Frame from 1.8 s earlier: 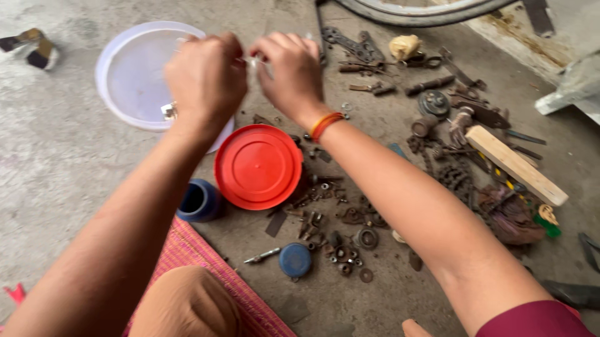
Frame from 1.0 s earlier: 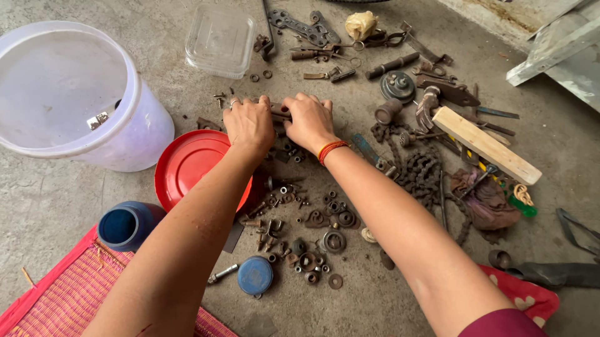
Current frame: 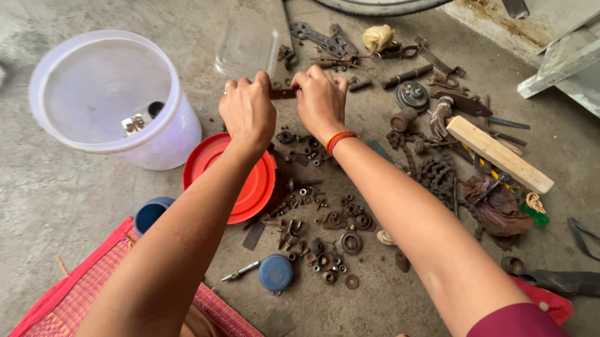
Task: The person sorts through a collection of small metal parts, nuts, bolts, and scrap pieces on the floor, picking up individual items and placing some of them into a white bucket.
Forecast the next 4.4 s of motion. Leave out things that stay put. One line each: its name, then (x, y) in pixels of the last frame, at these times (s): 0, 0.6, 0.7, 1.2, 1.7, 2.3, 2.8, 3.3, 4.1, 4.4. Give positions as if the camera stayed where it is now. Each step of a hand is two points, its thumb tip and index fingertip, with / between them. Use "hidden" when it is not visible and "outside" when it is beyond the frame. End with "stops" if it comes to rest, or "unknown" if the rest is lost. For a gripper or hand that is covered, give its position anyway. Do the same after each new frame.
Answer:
narrow rusty hinge: (282, 94) (189, 54) (163, 56) (118, 107) hidden hidden hidden hidden hidden hidden
wide rusty hinge with holes: hidden hidden hidden (337, 155) (339, 152) (342, 148) (341, 148) (323, 133) (179, 77) (125, 89)
left hand: (258, 94)/(260, 88) (151, 49)/(158, 47) (118, 47)/(126, 49) (72, 103)/(81, 103) (189, 84)/(191, 81) (323, 157)/(326, 140) (315, 154)/(315, 146) (297, 135)/(293, 131) (145, 71)/(145, 65) (94, 91)/(97, 88)
right hand: (298, 90)/(293, 89) (213, 46)/(206, 42) (189, 48)/(179, 44) (138, 82)/(128, 91) (223, 71)/(214, 67) (354, 148)/(338, 136) (347, 149)/(340, 135) (333, 129)/(325, 118) (207, 65)/(206, 36) (159, 76)/(152, 48)

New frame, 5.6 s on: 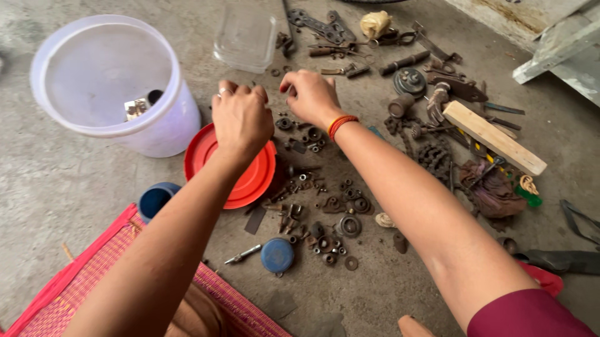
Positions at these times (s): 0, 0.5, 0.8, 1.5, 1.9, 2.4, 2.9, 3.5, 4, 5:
dark cylindrical metal part: hidden (283, 118) (284, 115) (268, 73) (201, 20) (118, 60) (120, 99) hidden hidden hidden
red plastic lid: (230, 165) (230, 165) (230, 165) (230, 165) (230, 165) (230, 165) (230, 165) (230, 165) (242, 165) (410, 85)
left hand: (262, 110)/(260, 103) (272, 128)/(271, 128) (274, 119)/(268, 116) (252, 61)/(246, 60) (180, 6)/(173, 16) (83, 50)/(79, 55) (82, 80)/(70, 77) (200, 87)/(196, 85) (245, 104)/(244, 98) (257, 121)/(259, 113)
right hand: (290, 97)/(284, 92) (287, 123)/(278, 118) (280, 128)/(278, 111) (270, 71)/(274, 65) (210, 32)/(212, 20) (127, 57)/(130, 39) (116, 80)/(115, 66) (251, 115)/(251, 110) (278, 127)/(269, 131) (390, 88)/(395, 75)

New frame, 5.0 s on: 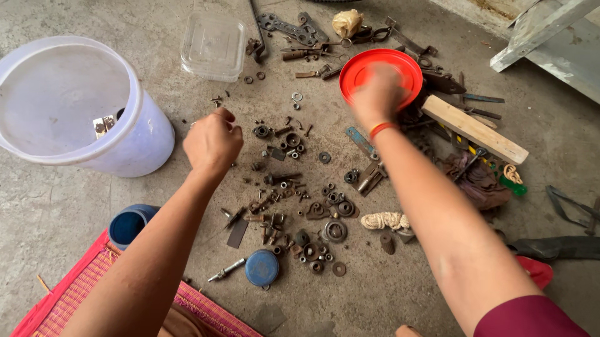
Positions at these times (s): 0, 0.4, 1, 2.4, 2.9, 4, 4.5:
left hand: (229, 130)/(231, 120) (256, 133)/(256, 120) (204, 96)/(205, 102) (210, 111)/(212, 114) (213, 102)/(211, 115) (154, 47)/(153, 43) (85, 131)/(79, 123)
right hand: (363, 85)/(367, 72) (276, 134)/(269, 120) (281, 95)/(278, 97) (262, 106)/(257, 102) (256, 127)/(262, 122) (172, 43)/(169, 38) (100, 99)/(98, 103)

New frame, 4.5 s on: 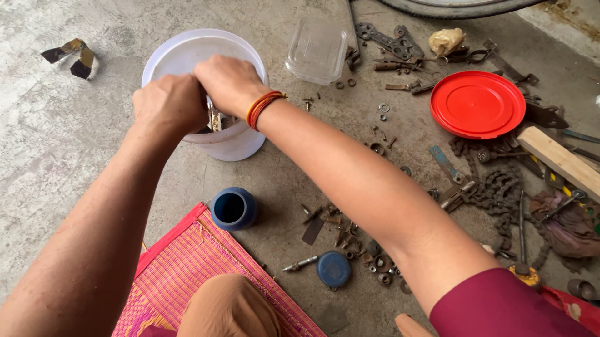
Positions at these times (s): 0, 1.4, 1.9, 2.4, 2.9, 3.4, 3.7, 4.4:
left hand: (198, 109)/(193, 102) (330, 124)/(332, 122) (320, 106)/(321, 111) (306, 111)/(308, 113) (315, 117)/(318, 119) (285, 56)/(287, 52) (214, 72)/(214, 67) (222, 64)/(224, 59)
right hand: (213, 82)/(209, 85) (368, 131)/(362, 127) (350, 134)/(338, 130) (341, 142)/(334, 143) (337, 131)/(331, 129) (296, 55)/(298, 50) (227, 59)/(217, 59) (252, 52)/(244, 48)

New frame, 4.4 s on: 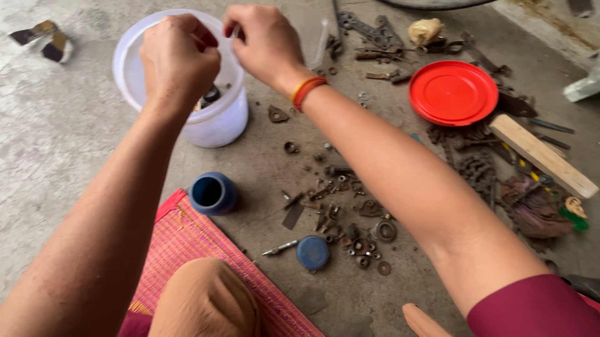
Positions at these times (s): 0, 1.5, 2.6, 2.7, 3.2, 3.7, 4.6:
left hand: (206, 48)/(209, 43) (294, 151)/(297, 145) (198, 47)/(212, 45) (185, 58)/(201, 56) (175, 71)/(185, 68) (278, 60)/(284, 52) (280, 112)/(281, 104)
right hand: (237, 36)/(229, 33) (348, 119)/(339, 117) (265, 40)/(255, 34) (241, 41)/(228, 36) (209, 63)/(192, 57) (289, 47)/(289, 49) (299, 107)/(298, 98)

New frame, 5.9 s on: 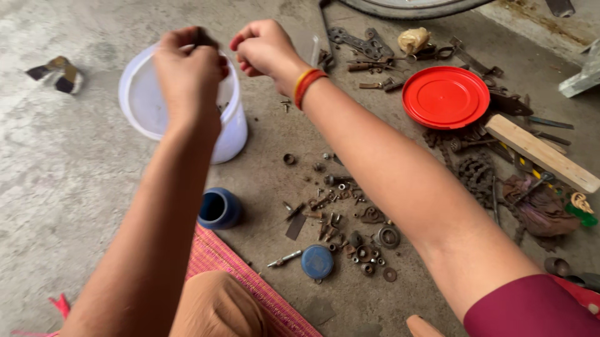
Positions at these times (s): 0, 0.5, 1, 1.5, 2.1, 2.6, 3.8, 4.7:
left hand: (210, 44)/(205, 32) (184, 87)/(190, 92) (254, 68)/(252, 53) (294, 102)/(300, 90) (307, 99)/(309, 98) (313, 106)/(318, 101) (199, 63)/(200, 66) (284, 80)/(286, 74)
right hand: (242, 53)/(233, 48) (212, 98)/(199, 97) (304, 49)/(294, 51) (345, 87)/(338, 83) (336, 91)/(331, 86) (326, 92)/(319, 87) (230, 73)/(219, 65) (325, 68)/(318, 68)

